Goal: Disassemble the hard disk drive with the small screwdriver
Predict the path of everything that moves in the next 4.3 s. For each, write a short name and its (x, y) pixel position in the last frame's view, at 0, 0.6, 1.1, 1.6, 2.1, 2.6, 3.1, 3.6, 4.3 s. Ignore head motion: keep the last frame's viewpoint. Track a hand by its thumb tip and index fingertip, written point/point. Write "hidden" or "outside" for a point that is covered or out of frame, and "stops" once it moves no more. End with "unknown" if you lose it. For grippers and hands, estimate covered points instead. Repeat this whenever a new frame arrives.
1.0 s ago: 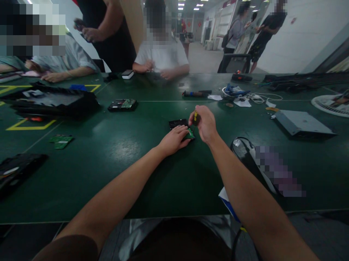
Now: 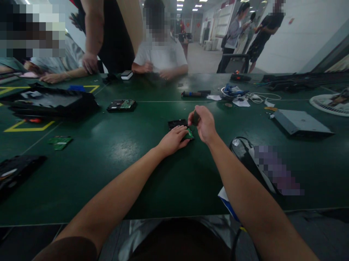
right hand: (198, 104)/(196, 113) (201, 103)/(196, 111) (198, 104)/(195, 111) (196, 106)/(196, 111) (201, 103)/(193, 111) (202, 103)/(194, 112) (204, 101)/(192, 110) (206, 101)/(193, 109) (200, 104)/(194, 111)

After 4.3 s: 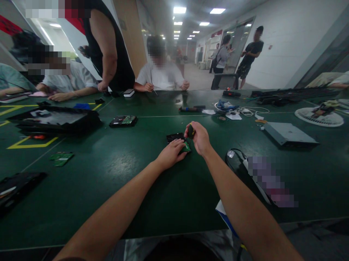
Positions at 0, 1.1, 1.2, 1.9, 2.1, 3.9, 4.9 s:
small black and yellow screwdriver: (190, 132) (201, 130) (204, 129) (205, 141) (205, 141) (201, 141) (186, 148)
black hard disk drive: (178, 141) (178, 141) (178, 141) (178, 144) (178, 144) (168, 152) (169, 153)
black hard disk drive with exposed motor: (17, 190) (17, 190) (17, 190) (17, 190) (17, 190) hidden (38, 179)
green circuit board: (62, 158) (62, 158) (62, 158) (62, 158) (62, 158) hidden (82, 151)
green circuit board: (187, 147) (187, 147) (187, 147) (181, 148) (181, 148) (176, 152) (176, 151)
left hand: (186, 153)/(187, 146) (186, 154)/(187, 145) (186, 154)/(187, 143) (179, 158)/(176, 138) (179, 158)/(175, 138) unknown
right hand: (193, 121)/(189, 126) (212, 114)/(201, 123) (214, 115)/(203, 124) (204, 128)/(205, 130) (203, 129)/(205, 130) (198, 129)/(199, 132) (179, 165)/(177, 143)

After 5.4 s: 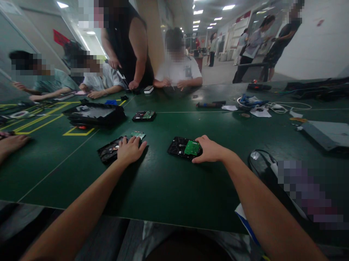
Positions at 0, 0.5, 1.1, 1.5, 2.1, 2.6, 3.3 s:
small black and yellow screwdriver: (206, 145) (206, 145) (206, 145) (224, 145) stops
black hard disk drive: (185, 149) (186, 152) (186, 158) (186, 158) (187, 156) (156, 154) (84, 159)
black hard disk drive with exposed motor: (113, 150) (142, 141) (170, 134) (181, 134) stops
green circuit board: (138, 136) (163, 131) (191, 130) (204, 134) stops
green circuit board: (192, 149) (194, 151) (194, 155) (194, 156) (196, 156) (164, 152) (93, 150)
left hand: (146, 142)/(140, 137) (170, 137)/(167, 134) (193, 135)/(192, 135) (203, 132)/(202, 133) (204, 171)/(208, 152) (173, 157)/(171, 145) (103, 148)/(98, 145)
right hand: (194, 161)/(194, 142) (199, 166)/(195, 145) (199, 151)/(200, 139) (209, 139)/(211, 136) stops

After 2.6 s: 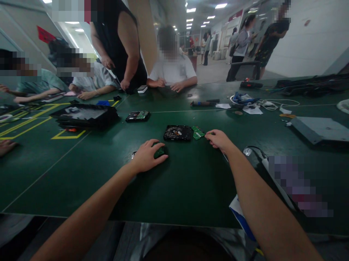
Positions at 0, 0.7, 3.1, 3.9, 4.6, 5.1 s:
black hard disk drive: (150, 154) (75, 163) (70, 166) (63, 171) stops
black hard disk drive with exposed motor: (178, 133) (178, 133) (178, 133) (178, 133) (179, 134) (187, 138)
green circuit board: (197, 133) (197, 133) (198, 133) (199, 132) (201, 136) (208, 140)
green circuit board: (159, 152) (84, 153) (89, 144) (86, 149) stops
left hand: (167, 156)/(165, 145) (95, 151)/(90, 148) (102, 143)/(94, 145) (126, 134)/(120, 127) (187, 145)/(185, 129) (191, 152)/(194, 136)
right hand: (204, 136)/(206, 134) (205, 136)/(206, 134) (202, 136)/(207, 131) (195, 137)/(205, 132) (198, 133)/(208, 131) (205, 137)/(213, 133)

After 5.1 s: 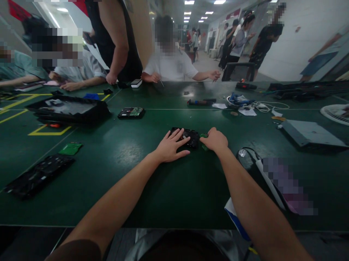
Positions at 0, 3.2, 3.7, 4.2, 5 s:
green circuit board: (205, 141) (218, 131) (218, 131) (217, 133) (218, 135)
right hand: (202, 137)/(209, 133) (220, 124)/(221, 126) (225, 130)/(226, 126) (224, 132)/(225, 128) (220, 136)/(223, 134)

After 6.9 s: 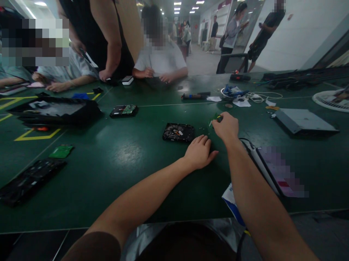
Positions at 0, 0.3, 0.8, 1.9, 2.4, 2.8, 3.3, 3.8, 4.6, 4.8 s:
small black and yellow screwdriver: (220, 119) (219, 120) (214, 121) (216, 123) (213, 122) (217, 117) (203, 124) (200, 126) (197, 128) (197, 129)
green circuit board: (214, 120) (212, 122) (205, 125) (214, 126) (209, 125) (207, 117) (189, 129) (185, 130) stops
left hand: (219, 152)/(211, 141) (207, 147)/(207, 143) (179, 136)/(177, 137) (182, 138)/(181, 138) (182, 138)/(182, 138) (181, 139)/(179, 138) (183, 141)/(174, 134) (183, 141)/(175, 131) (183, 141)/(181, 137) (183, 141)/(181, 137)
right hand: (216, 120)/(219, 117) (215, 122)/(217, 118) (212, 123)/(211, 120) (212, 128)/(216, 126) (208, 125)/(211, 123) (208, 117)/(212, 115) (194, 126)/(196, 121) (191, 127)/(193, 123) (190, 129)/(191, 121) (191, 131)/(193, 121)

